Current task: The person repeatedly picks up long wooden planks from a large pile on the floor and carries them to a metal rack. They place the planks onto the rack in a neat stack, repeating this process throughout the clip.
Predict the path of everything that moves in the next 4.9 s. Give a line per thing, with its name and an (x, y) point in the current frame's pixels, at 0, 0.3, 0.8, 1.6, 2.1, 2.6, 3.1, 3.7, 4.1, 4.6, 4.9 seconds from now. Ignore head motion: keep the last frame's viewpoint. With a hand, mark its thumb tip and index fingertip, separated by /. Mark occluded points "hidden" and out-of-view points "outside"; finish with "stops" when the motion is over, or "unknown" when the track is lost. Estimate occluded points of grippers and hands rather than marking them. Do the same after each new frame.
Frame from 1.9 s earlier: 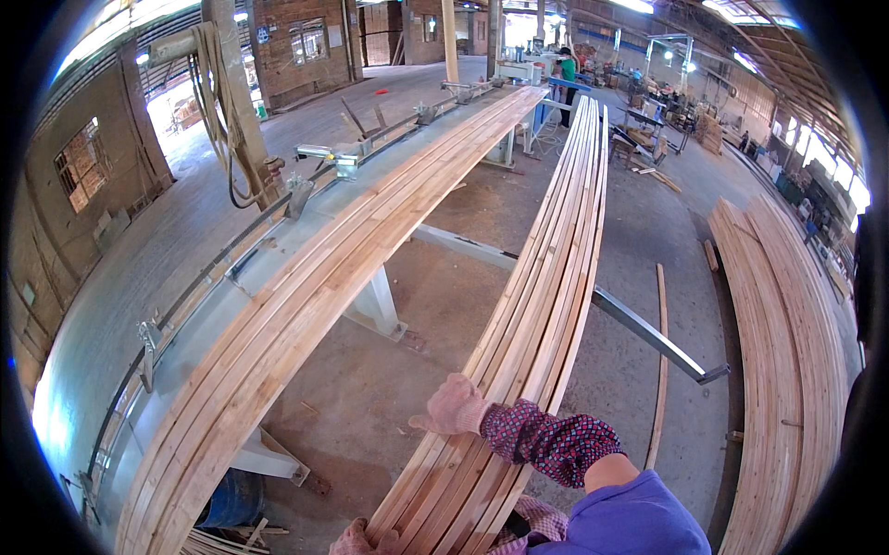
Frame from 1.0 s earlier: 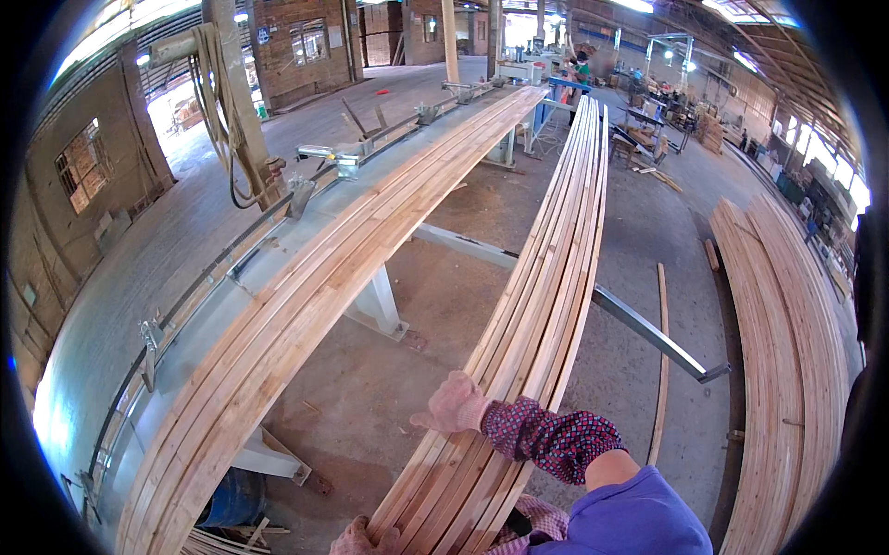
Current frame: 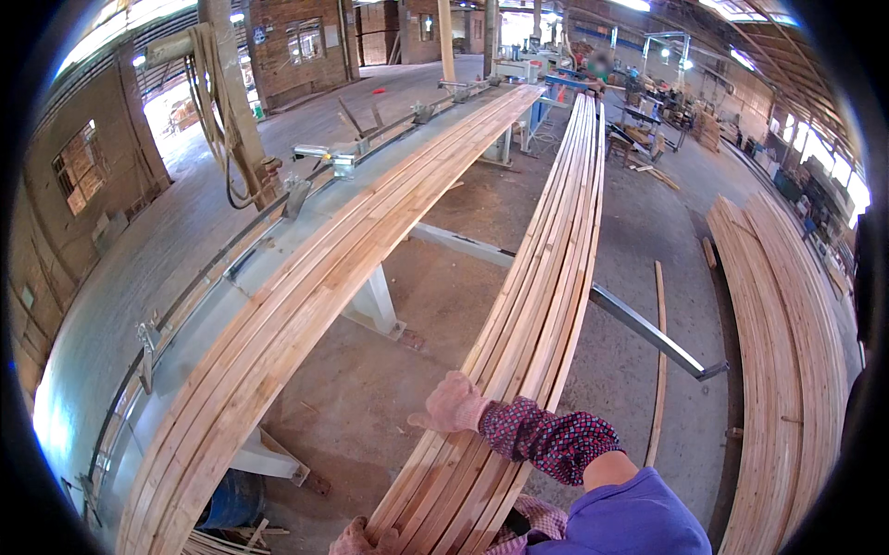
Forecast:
long thin wooden plank: (329, 319) (329, 319) (329, 319) (329, 319) (329, 319) (329, 319) (220, 490) (238, 527) (239, 553) outside outside
long thin wooden plank: hidden hidden hidden hidden (196, 493) (196, 493) (196, 493) (196, 493) (209, 473) (232, 539) (254, 540)
long thin wooden plank: hidden hidden hidden hidden (178, 496) (178, 496) (178, 496) (178, 496) (178, 496) (178, 496) (189, 476)
left hand: (388, 531)/(361, 519) (386, 532)/(360, 520) (386, 531)/(361, 520) (388, 532)/(363, 522) (419, 527)/(400, 526) (425, 517)/(407, 517) (422, 526)/(398, 518) (310, 491)/(274, 477) (314, 500)/(298, 500) (310, 494)/(267, 481) (312, 496)/(288, 496)
right hand: (416, 421)/(450, 410) (414, 422)/(449, 410) (416, 423)/(450, 412) (421, 421)/(452, 408) (471, 412)/(478, 397) (472, 415)/(472, 397) (358, 396)/(341, 363) (368, 382)/(368, 371) (314, 376)/(308, 355) (347, 395)/(348, 386) (313, 364)/(304, 343)

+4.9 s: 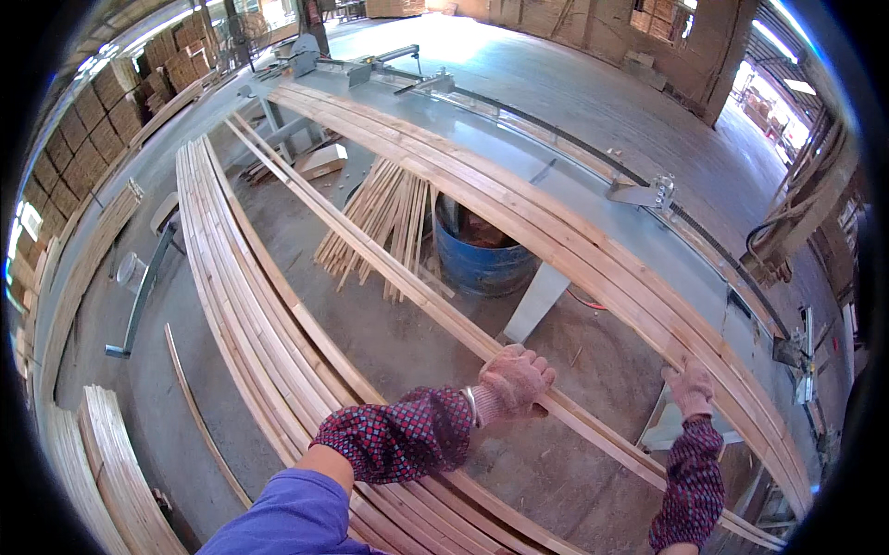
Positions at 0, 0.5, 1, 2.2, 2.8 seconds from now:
long thin wooden plank: (536, 246) (507, 300) (483, 318) (470, 319) (475, 329)
long thin wooden plank: (542, 236) (542, 236) (524, 210) (473, 310) (471, 323)
long thin wooden plank: (547, 226) (547, 226) (547, 226) (480, 302) (489, 314)
long thin wooden plank: (553, 216) (553, 216) (553, 216) (497, 255) (471, 313)
left hand: (545, 413)/(540, 382) (552, 405)/(571, 345) (550, 413)/(554, 372) (557, 413)/(578, 347) (547, 409)/(577, 363)
right hand: (664, 384)/(681, 368) (652, 419)/(655, 418) (673, 341)/(694, 333) (660, 373)/(665, 368) (635, 463)/(656, 414)

